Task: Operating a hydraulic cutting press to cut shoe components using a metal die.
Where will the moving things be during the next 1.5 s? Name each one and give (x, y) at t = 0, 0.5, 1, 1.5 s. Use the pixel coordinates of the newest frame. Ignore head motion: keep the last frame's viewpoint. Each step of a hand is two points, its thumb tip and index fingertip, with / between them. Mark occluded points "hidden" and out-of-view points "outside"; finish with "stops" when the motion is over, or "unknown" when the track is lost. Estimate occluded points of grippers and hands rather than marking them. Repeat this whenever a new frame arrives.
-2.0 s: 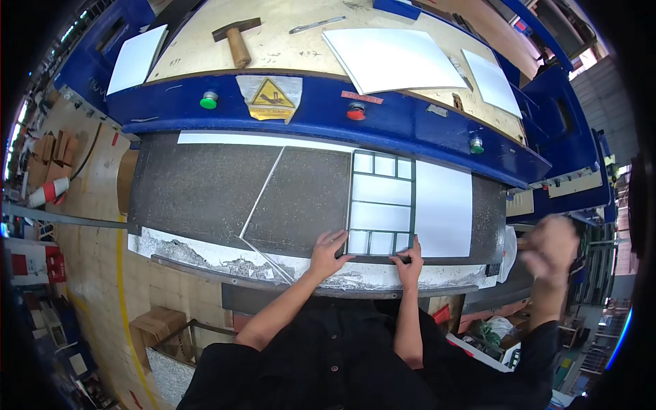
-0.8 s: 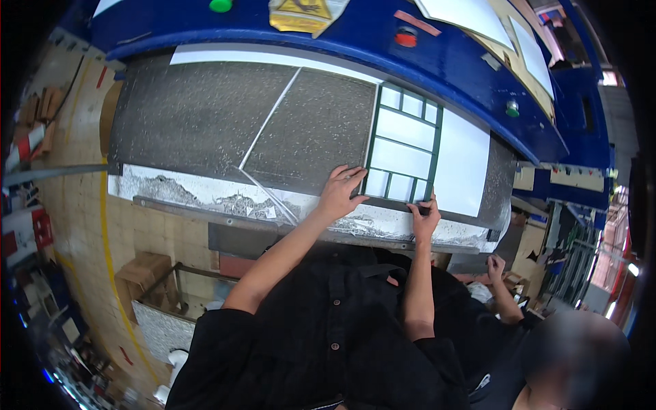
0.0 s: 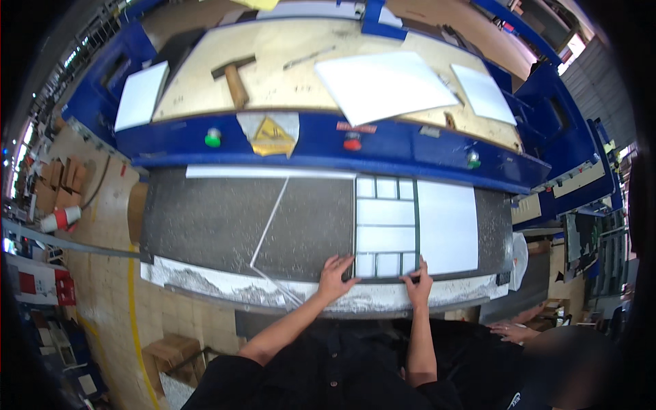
left hand: (358, 280)/(352, 257) outside outside outside
right hand: (402, 279)/(412, 274) (397, 294)/(406, 295) (404, 285)/(410, 287) (417, 281)/(424, 283)

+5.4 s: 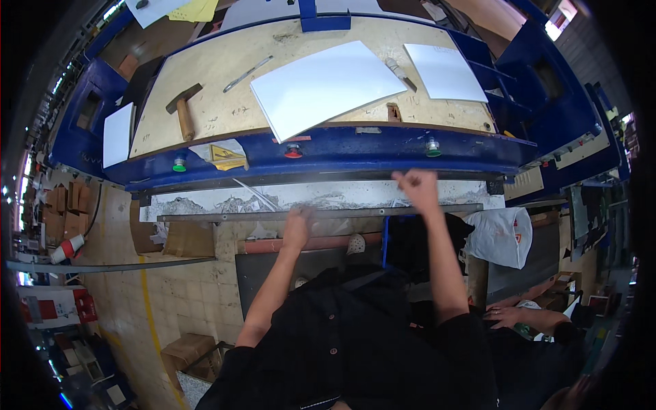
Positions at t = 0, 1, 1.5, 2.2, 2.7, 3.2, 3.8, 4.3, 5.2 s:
green metal cutting die: hidden hidden (351, 186) (339, 202) (338, 213) (336, 220) (367, 232) (377, 247) (395, 246)
stack of cut white sheets: (352, 205) (352, 205) (352, 205) (352, 205) (357, 210) (355, 221) (387, 230) (388, 248) (399, 247)
sliding press table with grey cutting mat: (320, 192) (327, 192) (308, 223) stops
thin white offcut strips: hidden hidden (314, 202) (314, 202) (314, 202) (314, 202) (367, 204) (325, 224) (317, 232)
left hand: (316, 222)/(314, 210) (318, 224)/(317, 212) (336, 221)/(333, 216) (324, 250)/(326, 248) (329, 255)/(327, 255) (321, 270)/(315, 259) (338, 247)/(340, 243) (326, 250)/(328, 254) (337, 266)/(318, 239)
right hand: (392, 177)/(403, 187) (369, 224)/(375, 213) (363, 223)/(363, 215) (356, 247)/(353, 239) (351, 255)/(346, 218) (349, 273)/(349, 240) (360, 285)/(377, 258) (355, 290)/(380, 271) (369, 282)/(396, 270)

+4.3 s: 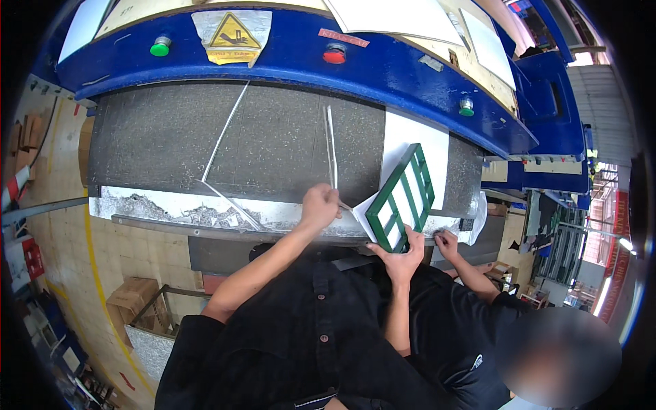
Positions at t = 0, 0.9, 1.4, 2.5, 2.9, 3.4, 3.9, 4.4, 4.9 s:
green metal cutting die: (402, 198) (421, 202) (443, 200) (346, 232) (325, 243) (348, 286) (286, 242) (248, 212) (276, 244)
stack of cut white sheets: (393, 200) (403, 204) (430, 204) (313, 250) (308, 244) (327, 250) (276, 221) (244, 191) (280, 223)
thin white offcut strips: (332, 159) (357, 166) (371, 162) (357, 170) stops
left hand: (337, 191)/(337, 196) (372, 214)/(361, 176) (367, 188)/(369, 186) (273, 271)/(283, 269) (285, 336)/(280, 280) (343, 344)/(328, 258) (292, 263)/(298, 209) (275, 230)/(287, 172) (295, 261)/(313, 246)
right hand: (371, 245)/(403, 227) (390, 237)/(419, 228) (417, 241)/(435, 228) (329, 316)/(354, 267) (314, 332)/(340, 264) (332, 323)/(327, 255) (297, 257)/(296, 225) (299, 202)/(297, 172) (329, 294)/(266, 221)

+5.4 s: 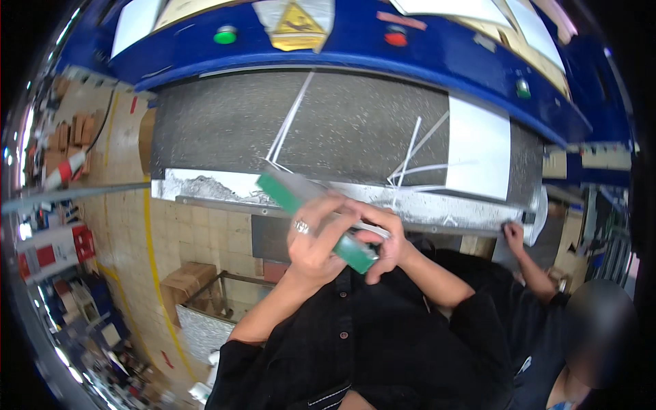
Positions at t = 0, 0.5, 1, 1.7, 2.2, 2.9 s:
green metal cutting die: (316, 222) (317, 232) (347, 220) (360, 194) (336, 183) (350, 216)
stack of cut white sheets: (320, 203) (331, 220) (361, 197) (378, 162) (380, 168) (384, 171)
left hand: (362, 234)/(358, 215) (313, 232)/(281, 178) (313, 228)/(277, 183) (341, 182)/(307, 168) (363, 179)/(325, 160) (313, 189)/(309, 186)
right hand: (372, 279)/(342, 205) (366, 281)/(346, 194) (433, 241)/(404, 183) (417, 223)/(406, 194) (408, 202)/(392, 180) (492, 19)/outside

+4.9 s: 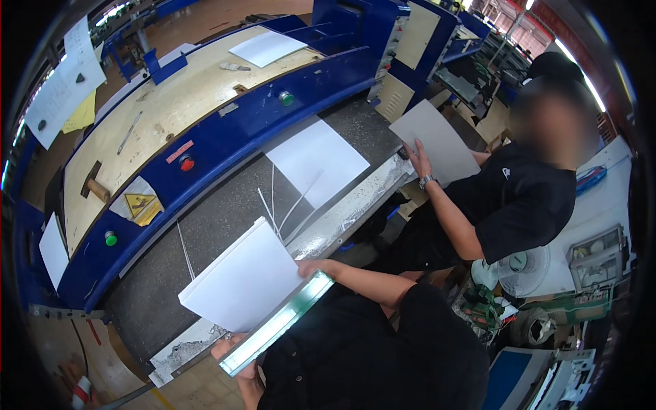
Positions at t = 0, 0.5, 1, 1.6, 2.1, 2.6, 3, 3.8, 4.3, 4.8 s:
green metal cutting die: (277, 323) (272, 267) (302, 234) (298, 296) (275, 271) (279, 249) (289, 249) (296, 236) (292, 232) (291, 237)
stack of cut white sheets: (244, 279) (238, 231) (281, 210) (285, 285) (269, 250) (283, 225) (295, 222) (296, 212) (289, 198) (285, 205)
left hand: (252, 343)/(245, 344) (246, 304)/(225, 292) (298, 233)/(292, 238) (329, 289)/(321, 278) (249, 311)/(213, 316) (240, 272)/(225, 263) (242, 273)/(233, 265) (239, 255)/(236, 250) (232, 241)/(231, 244) (234, 250)/(231, 257)
right hand: (292, 280)/(272, 276) (329, 260)/(304, 221) (319, 234)/(317, 196) (322, 251)/(318, 237) (305, 239)/(306, 218) (311, 216)/(331, 213) (323, 211)/(335, 219) (338, 200)/(351, 212) (335, 202)/(349, 212) (332, 205)/(341, 202)

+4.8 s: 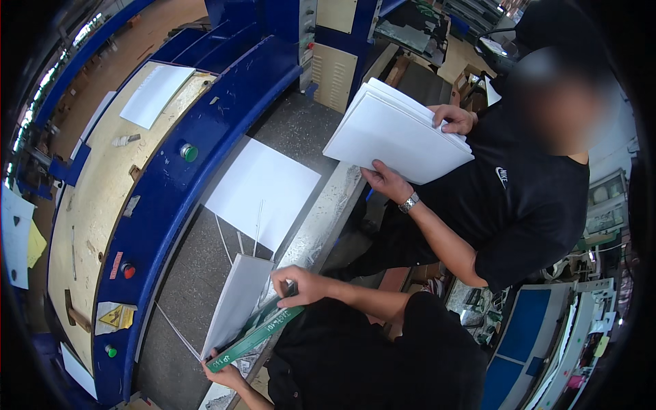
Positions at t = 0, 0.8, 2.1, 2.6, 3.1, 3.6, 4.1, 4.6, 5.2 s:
green metal cutting die: (254, 335) (262, 343) (259, 333) (260, 333) (258, 331) (257, 331) (257, 331) (258, 330) (216, 390)
stack of cut white sheets: (236, 302) (238, 314) (245, 222) (236, 226) (235, 225) (233, 225) (233, 223) (234, 222) (228, 239)
left hand: (213, 352)/(213, 356) (215, 360)/(217, 360) (215, 352)/(224, 352) (214, 353)/(221, 354) (213, 352)/(222, 352) (211, 351)/(220, 350) (211, 350)/(220, 349) (212, 351)/(218, 349) outside
right hand: (279, 304)/(288, 295) (242, 312)/(242, 303) (284, 238)/(284, 235) (277, 241)/(277, 235) unknown

